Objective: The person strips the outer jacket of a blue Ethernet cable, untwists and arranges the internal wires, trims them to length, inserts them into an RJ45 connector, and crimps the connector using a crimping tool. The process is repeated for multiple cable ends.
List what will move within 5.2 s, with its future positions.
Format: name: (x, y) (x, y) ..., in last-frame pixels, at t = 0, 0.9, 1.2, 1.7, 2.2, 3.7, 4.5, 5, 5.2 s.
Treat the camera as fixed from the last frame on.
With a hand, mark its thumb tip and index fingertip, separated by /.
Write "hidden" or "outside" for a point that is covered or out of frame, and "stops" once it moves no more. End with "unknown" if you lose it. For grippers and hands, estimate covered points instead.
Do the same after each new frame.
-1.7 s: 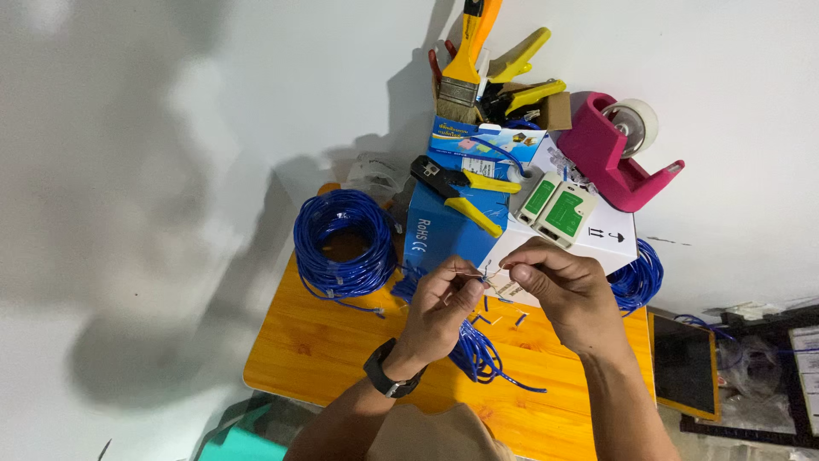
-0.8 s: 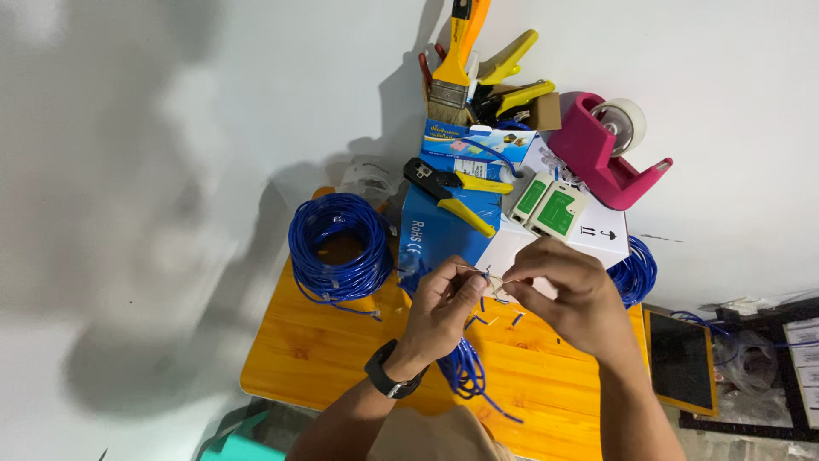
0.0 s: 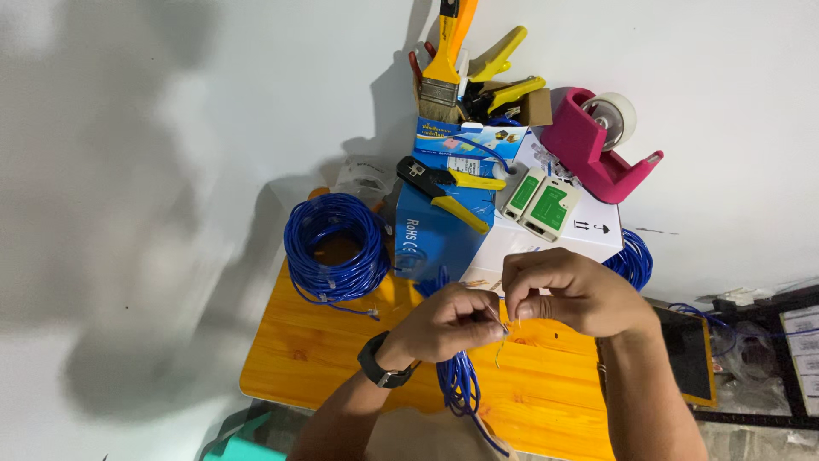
small bundle of blue Ethernet cable: (456, 371) (476, 337) (470, 331) (462, 366) (468, 330) (490, 346) (473, 346) (478, 332) (482, 334)
left hand: (497, 334)/(496, 335) (482, 277)/(484, 287) (478, 286)/(479, 298) (492, 299)/(489, 312) (441, 257)/(453, 260) (489, 287)/(491, 290) (484, 285)/(482, 287) (463, 274)/(477, 273) (477, 278)/(484, 281)
right hand: (515, 316)/(519, 316) (511, 290)/(509, 278) (513, 277)/(507, 253) (510, 273)/(513, 259) (532, 267)/(542, 270) (518, 288)/(518, 284) (516, 283)/(516, 277) (530, 267)/(512, 281) (516, 282)/(503, 292)

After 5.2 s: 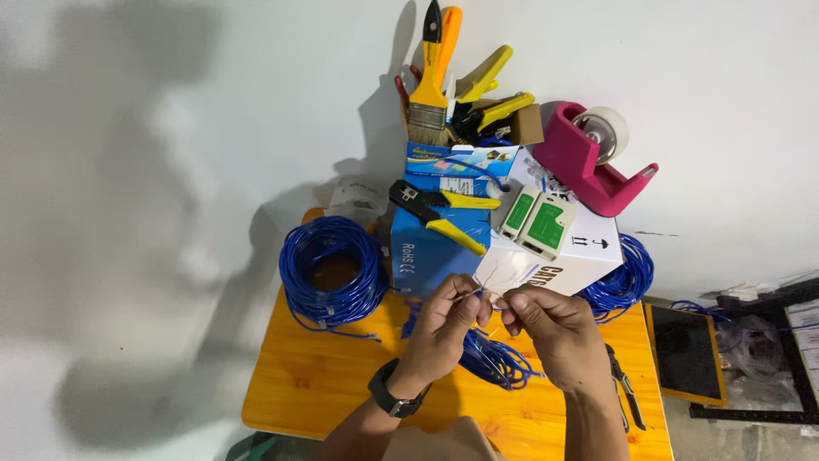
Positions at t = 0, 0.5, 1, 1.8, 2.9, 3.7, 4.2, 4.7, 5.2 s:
small bundle of blue Ethernet cable: (484, 355) (405, 334) (489, 338) (482, 336) (483, 340) (474, 326) (474, 325) (479, 330) (436, 384)
left hand: (476, 298)/(484, 301) (492, 309)/(486, 307) (495, 306)/(491, 309) (490, 311)/(488, 314) (483, 303)/(483, 311) (472, 293)/(467, 291) (477, 294)/(472, 296) (471, 299)/(477, 297) (476, 303)/(479, 305)
right hand: (516, 299)/(503, 310) (521, 302)/(529, 304) (545, 299)/(532, 288) (533, 281)/(518, 286) (520, 284)/(523, 281) (511, 308)/(516, 294) (495, 303)/(500, 293) (513, 286)/(519, 285) (519, 331)/(526, 325)

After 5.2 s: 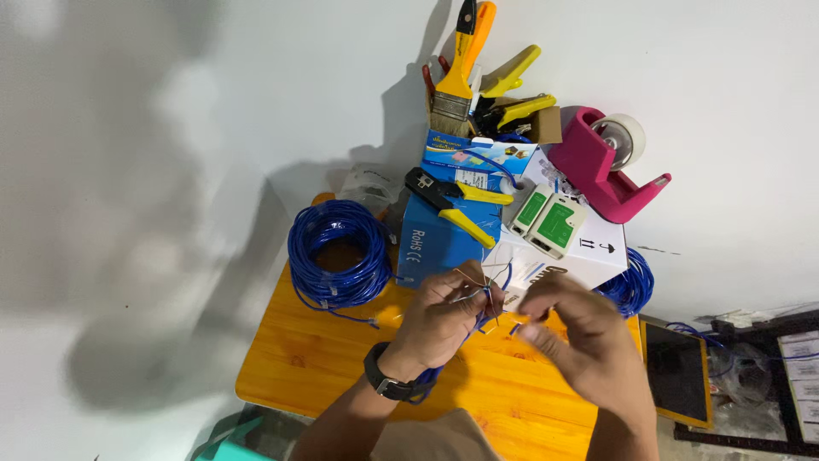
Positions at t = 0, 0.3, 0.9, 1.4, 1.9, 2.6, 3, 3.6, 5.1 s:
small bundle of blue Ethernet cable: (435, 369) (419, 385) (437, 425) (431, 420) (467, 383) (462, 394) (458, 375) (480, 346) (474, 332)
left hand: (481, 294)/(483, 297) (487, 308)/(488, 309) (471, 344)/(474, 348) (463, 329)/(469, 329) (483, 321)/(488, 316) (499, 330)/(503, 325) (491, 304)/(495, 303) (493, 296)/(492, 296) (492, 303)/(488, 296)
right hand: (520, 324)/(528, 319) (505, 348)/(496, 330) (493, 374)/(497, 363) (506, 320)/(515, 311) (519, 320)/(511, 311) (533, 313)/(533, 312) (528, 308)/(538, 304) (511, 317)/(507, 308) (518, 303)/(513, 292)

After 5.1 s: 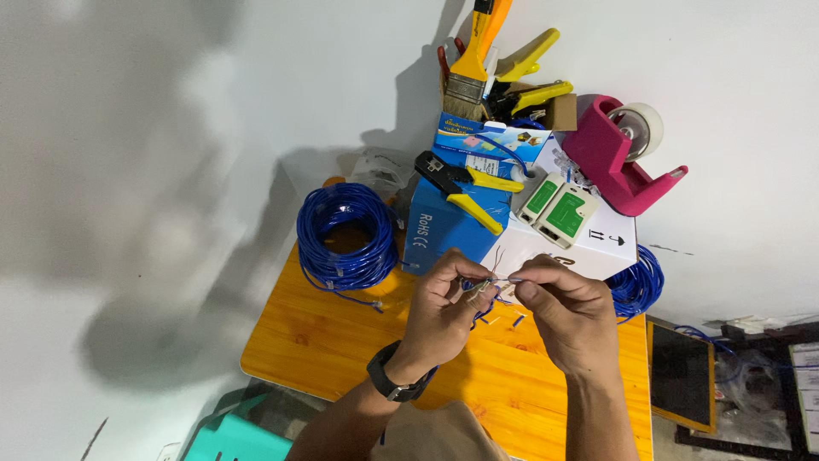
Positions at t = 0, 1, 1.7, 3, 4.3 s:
small bundle of blue Ethernet cable: (473, 318) (398, 336) (466, 341) (450, 376) (434, 377)
left hand: (494, 290)/(490, 283) (490, 282)/(490, 280) (490, 283)/(494, 286) (500, 317)/(508, 320) (495, 307)/(492, 303)
right hand: (521, 290)/(516, 280) (514, 302)/(527, 302) (517, 306)/(519, 292) (516, 315)/(515, 303) (509, 291)/(507, 294)

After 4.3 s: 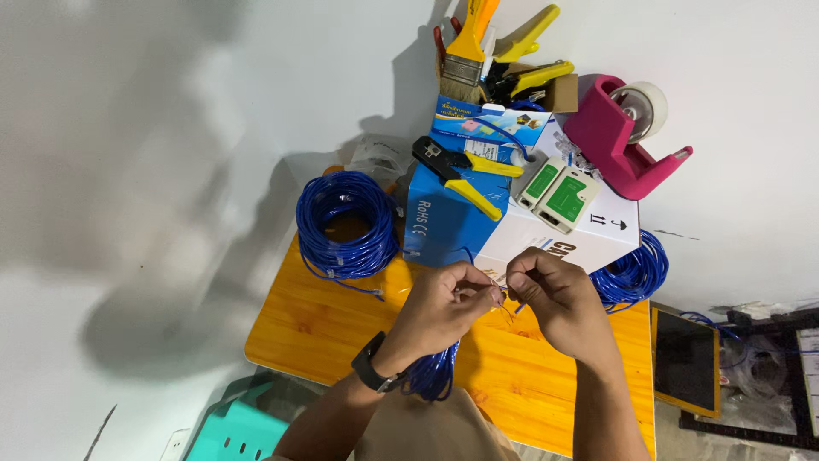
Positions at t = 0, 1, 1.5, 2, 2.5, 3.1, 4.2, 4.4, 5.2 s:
small bundle of blue Ethernet cable: (434, 366) (436, 363) (452, 361) (444, 355) (452, 353) (450, 355) (444, 354) (442, 355) (431, 350)
left hand: (495, 295)/(492, 292) (497, 294)/(498, 296) (500, 298)/(503, 299) (498, 293)/(501, 298) (495, 283)/(501, 285) (494, 273)/(498, 278) stops
right hand: (509, 279)/(507, 282) (534, 262)/(531, 261) (509, 286)/(512, 284) (514, 284)/(515, 288) (519, 290)/(517, 287) (487, 322)/(472, 302) (508, 273)/(511, 272) (502, 266)/(503, 268) (505, 266)/(499, 268)

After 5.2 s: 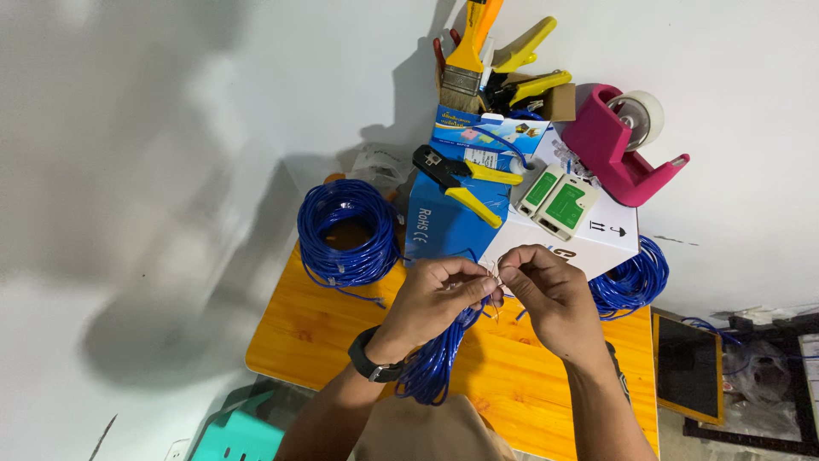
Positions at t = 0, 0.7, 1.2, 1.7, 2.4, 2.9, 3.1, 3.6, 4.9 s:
small bundle of blue Ethernet cable: (433, 357) (439, 354) (413, 348) (399, 346) (419, 350) (437, 354) (451, 358) (446, 355) (423, 351)
left hand: (489, 282)/(496, 284) (482, 270)/(488, 274) (471, 272)/(479, 276) (460, 277)/(469, 279) (477, 276)/(485, 279) (495, 269)/(506, 270) (499, 264)/(508, 271) (488, 265)/(501, 269) (485, 275)/(492, 278)
right hand: (506, 272)/(500, 274) (509, 267)/(500, 270) (492, 268)/(485, 272) (483, 270)/(477, 276) (494, 274)/(493, 276) (507, 274)/(518, 258) (486, 304)/(481, 280) (494, 293)/(494, 283) (503, 268)/(502, 266)

